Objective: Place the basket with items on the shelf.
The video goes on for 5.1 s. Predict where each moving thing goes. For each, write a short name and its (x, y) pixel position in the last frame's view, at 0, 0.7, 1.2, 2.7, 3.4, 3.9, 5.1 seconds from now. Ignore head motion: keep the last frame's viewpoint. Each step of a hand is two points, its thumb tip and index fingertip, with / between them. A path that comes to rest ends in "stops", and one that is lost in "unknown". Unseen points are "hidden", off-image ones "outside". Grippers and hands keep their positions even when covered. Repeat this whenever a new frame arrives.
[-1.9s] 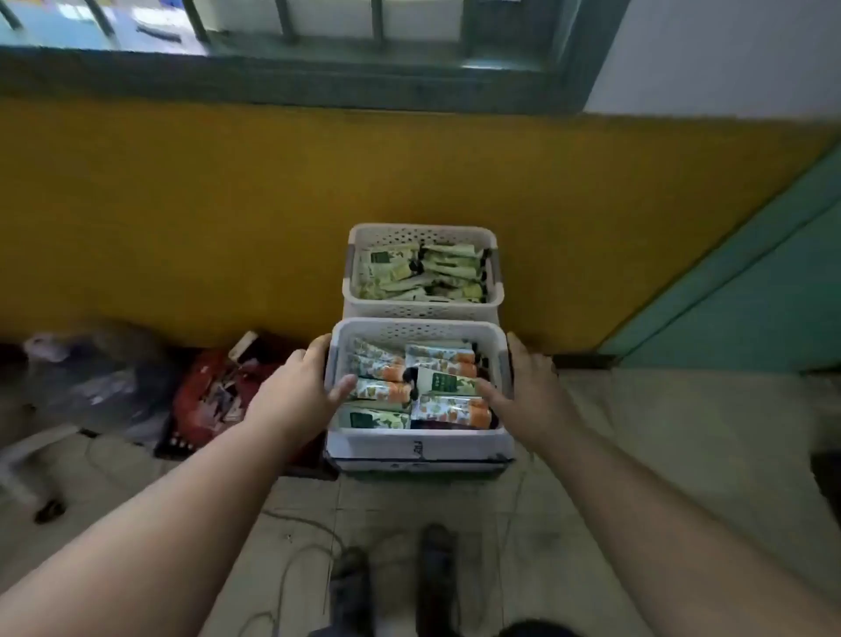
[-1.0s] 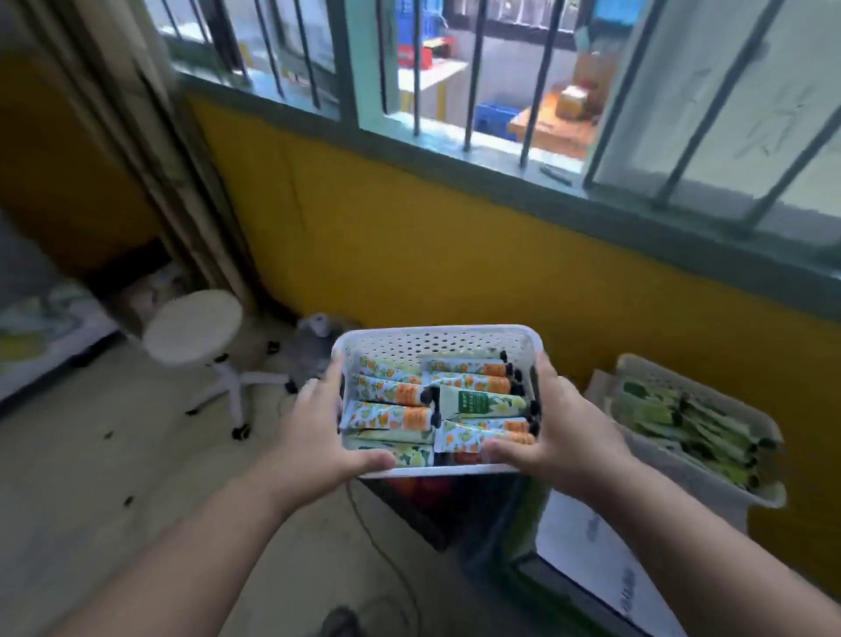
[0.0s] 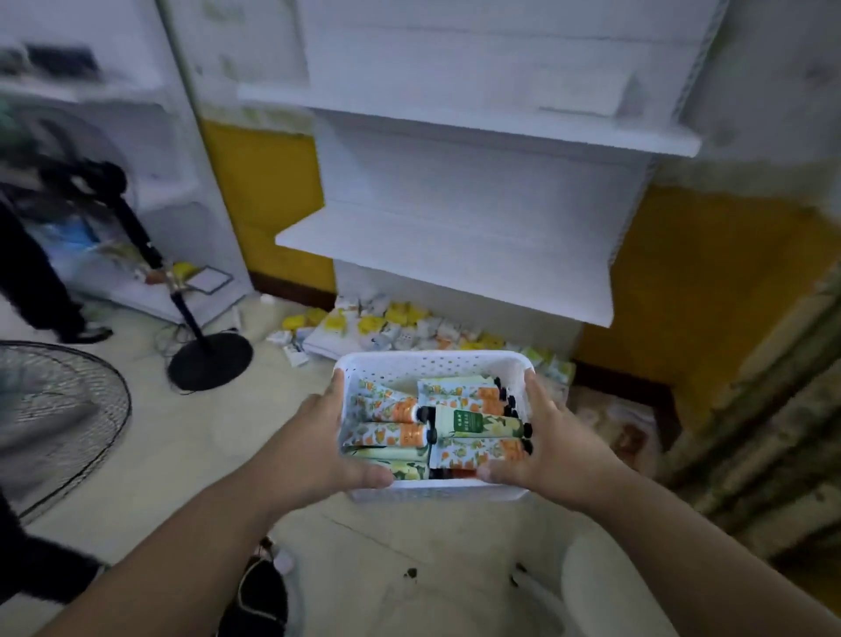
white basket of orange-patterned tubes: (435, 423) (311, 208) (119, 178) outside outside outside hidden
left hand: (400, 482)/(339, 356) (305, 241)/(265, 210) (130, 217)/(42, 205) outside outside outside (189, 176)/(205, 177)
right hand: (473, 470)/(527, 359) (336, 228)/(344, 188) (155, 201)/(138, 169) outside outside outside (184, 133)/(203, 129)

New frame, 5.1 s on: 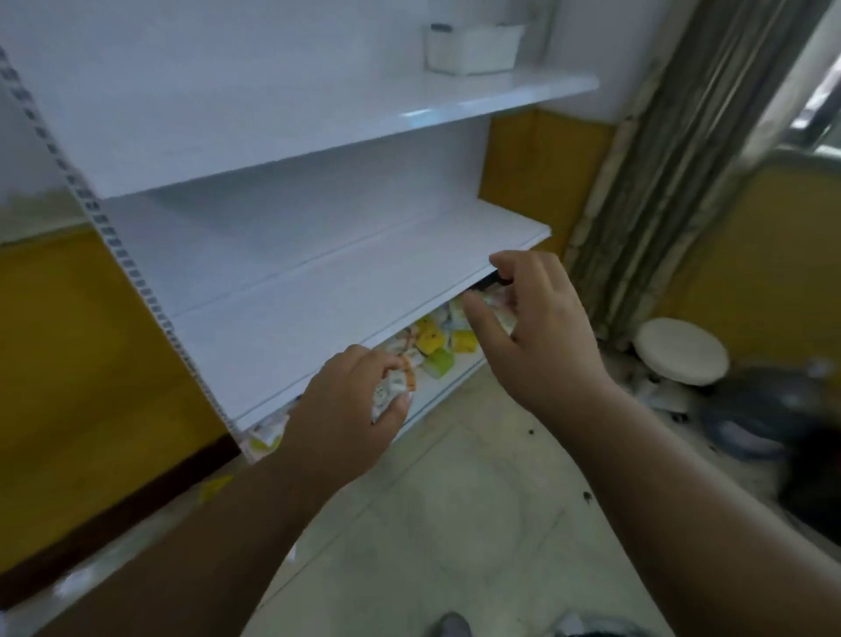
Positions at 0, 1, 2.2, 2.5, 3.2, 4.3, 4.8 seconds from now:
left hand: (407, 391)/(397, 372) (783, 278)/(790, 268) outside outside outside outside outside
right hand: (469, 296)/(492, 258) outside outside outside outside outside outside

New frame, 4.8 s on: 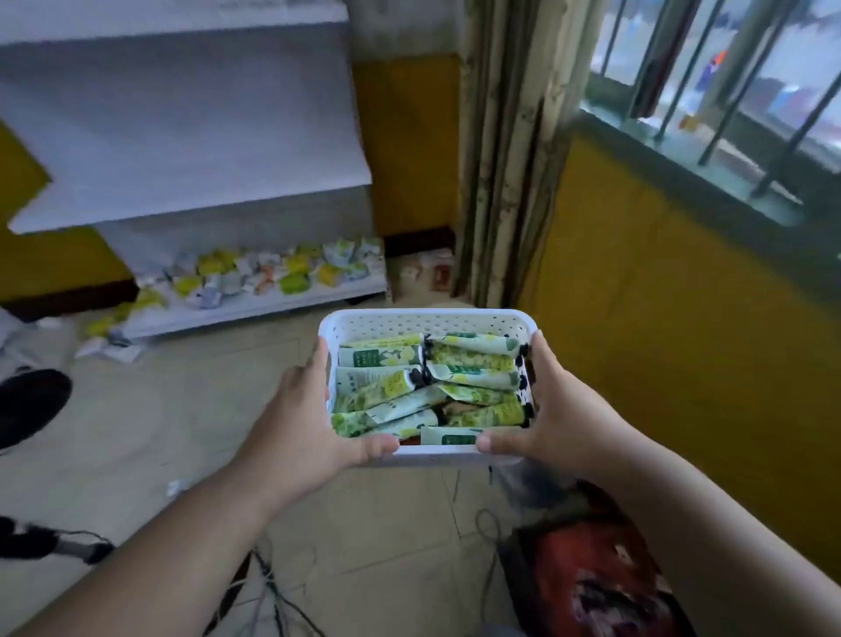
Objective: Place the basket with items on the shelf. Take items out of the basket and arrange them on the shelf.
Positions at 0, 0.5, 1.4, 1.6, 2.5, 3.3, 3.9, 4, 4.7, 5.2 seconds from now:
white basket of green tubes: (430, 385) (240, 240) (10, 174) outside outside hidden hidden hidden hidden hidden
left hand: (404, 444)/(326, 322) (220, 243)/(137, 220) outside outside outside unknown
right hand: (471, 447)/(505, 337) (260, 231)/(278, 173) (26, 153)/(16, 116) outside outside unknown

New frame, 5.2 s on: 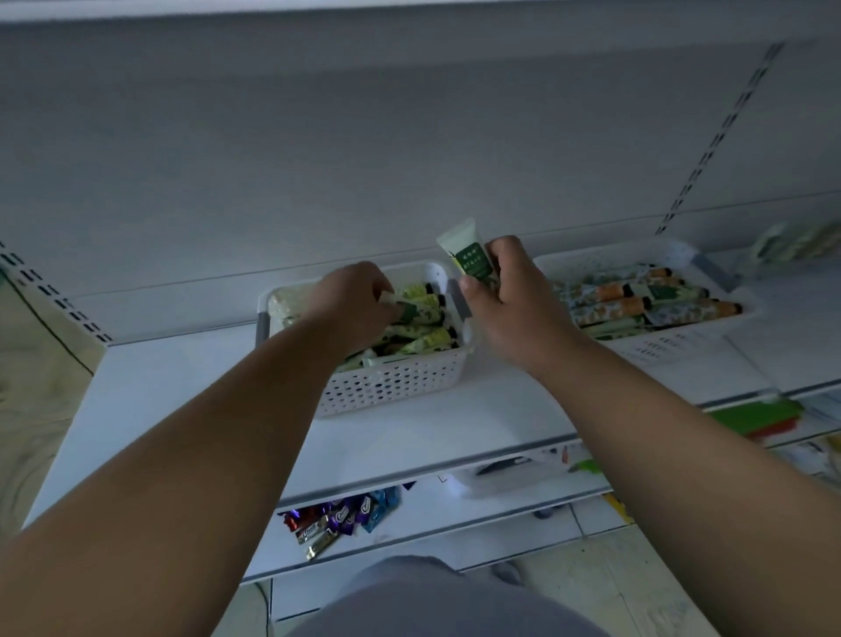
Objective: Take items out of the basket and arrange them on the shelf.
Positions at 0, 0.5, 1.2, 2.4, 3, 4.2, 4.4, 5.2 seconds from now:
pale tube with dark green label: (473, 260) (627, 291) outside hidden (803, 245) stops
pale tube with dark green label: (402, 310) (508, 329) (832, 301) (806, 271) (777, 255) hidden hidden hidden
left hand: (396, 301)/(389, 292) (507, 290)/(520, 285) outside (836, 266)/(833, 259) (803, 324)/(747, 293) (598, 418)/(554, 397) (514, 412)/(473, 390) (354, 311)/(355, 289)
right hand: (464, 272)/(477, 260) (631, 257)/(626, 274) outside outside (810, 233)/(810, 237) (632, 343)/(599, 301) (551, 337)/(529, 305) (429, 232)/(434, 242)

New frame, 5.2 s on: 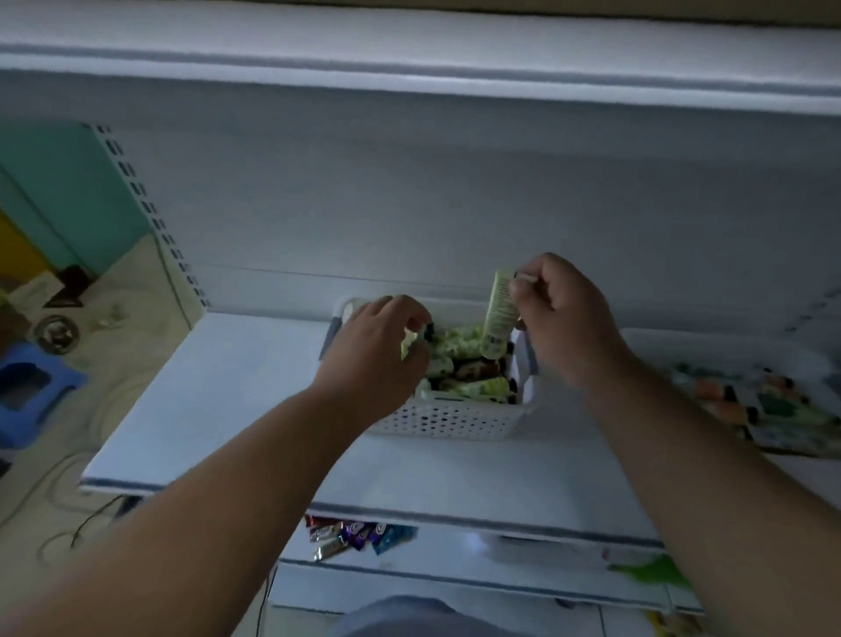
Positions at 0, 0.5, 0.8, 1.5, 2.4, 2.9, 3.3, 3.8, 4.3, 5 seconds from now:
lime green patterned tube: (498, 315) (570, 331) (620, 350) outside outside outside outside stops
lime green patterned tube: hidden hidden (506, 324) outside outside outside outside outside outside outside
left hand: (420, 340)/(427, 319) (488, 349)/(486, 339) (500, 337)/(511, 307) outside outside outside outside outside outside outside
right hand: (514, 280)/(517, 292) (606, 304)/(603, 312) (663, 316)/(653, 312) outside outside outside outside outside outside outside

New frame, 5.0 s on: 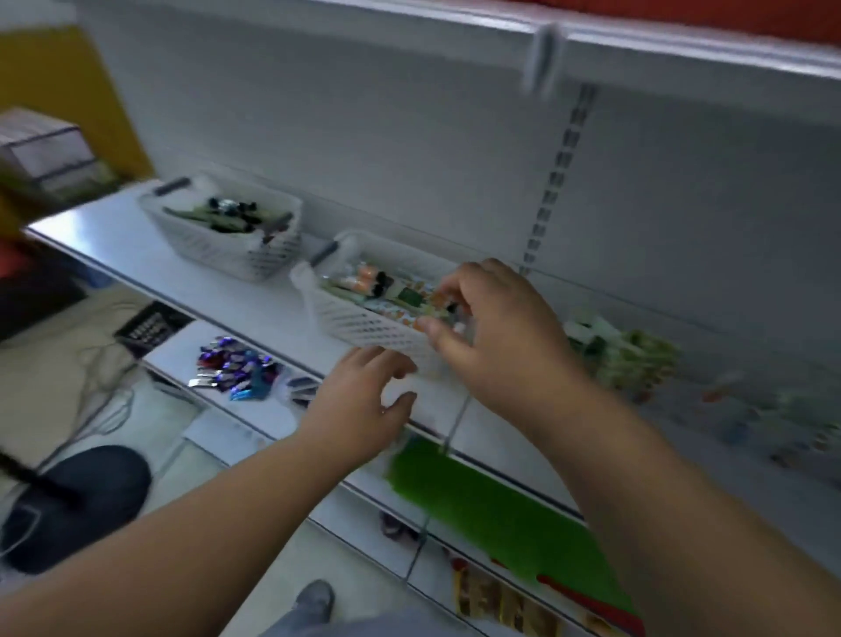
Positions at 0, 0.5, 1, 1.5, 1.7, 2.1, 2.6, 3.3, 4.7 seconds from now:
lime green patterned tube: hidden hidden hidden (216, 212) (213, 182) (227, 185) (289, 261) (689, 445) (631, 385)
lime green patterned tube: hidden hidden hidden hidden hidden (175, 152) (258, 229) (573, 373) (620, 374)
left hand: (411, 394)/(410, 370) (127, 307)/(129, 288) (158, 223)/(162, 212) (175, 178)/(185, 170) (210, 198)/(228, 196) (187, 154)/(185, 146) (244, 223)/(237, 230) (562, 396)/(560, 392) (556, 421)/(562, 400)
right hand: (423, 312)/(437, 290) (105, 238)/(129, 220) (220, 213)/(229, 219) (219, 207)/(233, 207) (208, 188)/(221, 179) (219, 194)/(221, 186) (291, 247)/(286, 241) (697, 418)/(709, 432) (636, 358)/(636, 354)

